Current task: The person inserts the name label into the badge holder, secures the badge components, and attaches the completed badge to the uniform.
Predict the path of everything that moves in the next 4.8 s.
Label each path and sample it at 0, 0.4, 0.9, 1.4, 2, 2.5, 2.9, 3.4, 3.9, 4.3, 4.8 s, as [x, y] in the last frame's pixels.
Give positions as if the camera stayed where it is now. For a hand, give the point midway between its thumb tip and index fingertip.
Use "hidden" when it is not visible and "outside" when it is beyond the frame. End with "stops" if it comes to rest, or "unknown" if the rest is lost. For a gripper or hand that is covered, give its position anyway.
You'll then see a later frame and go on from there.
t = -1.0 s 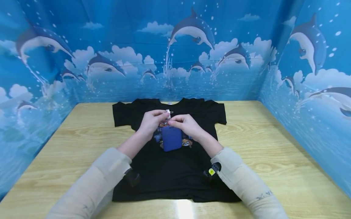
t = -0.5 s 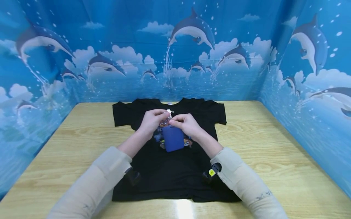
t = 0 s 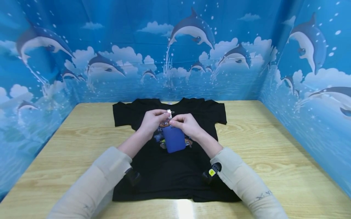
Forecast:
blue badge holder with metal clip: [174, 139] [171, 138] [170, 134] [169, 132] [170, 132] [173, 132] [174, 132] stops
right hand: [169, 122] [168, 122] [168, 123] [168, 120] [168, 119] [168, 119] [170, 119] [171, 118] [175, 113] stops

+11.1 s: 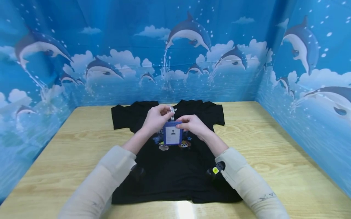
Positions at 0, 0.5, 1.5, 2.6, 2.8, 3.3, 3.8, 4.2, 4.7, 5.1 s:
blue badge holder with metal clip: [173, 133] [181, 135] [186, 132] [187, 130] [187, 131] [185, 134] stops
left hand: [172, 112] [180, 112] [189, 109] [188, 107] [188, 109] [184, 113] stops
right hand: [175, 124] [183, 123] [192, 110] [194, 107] [197, 104] [195, 113] [194, 116] [194, 116] stops

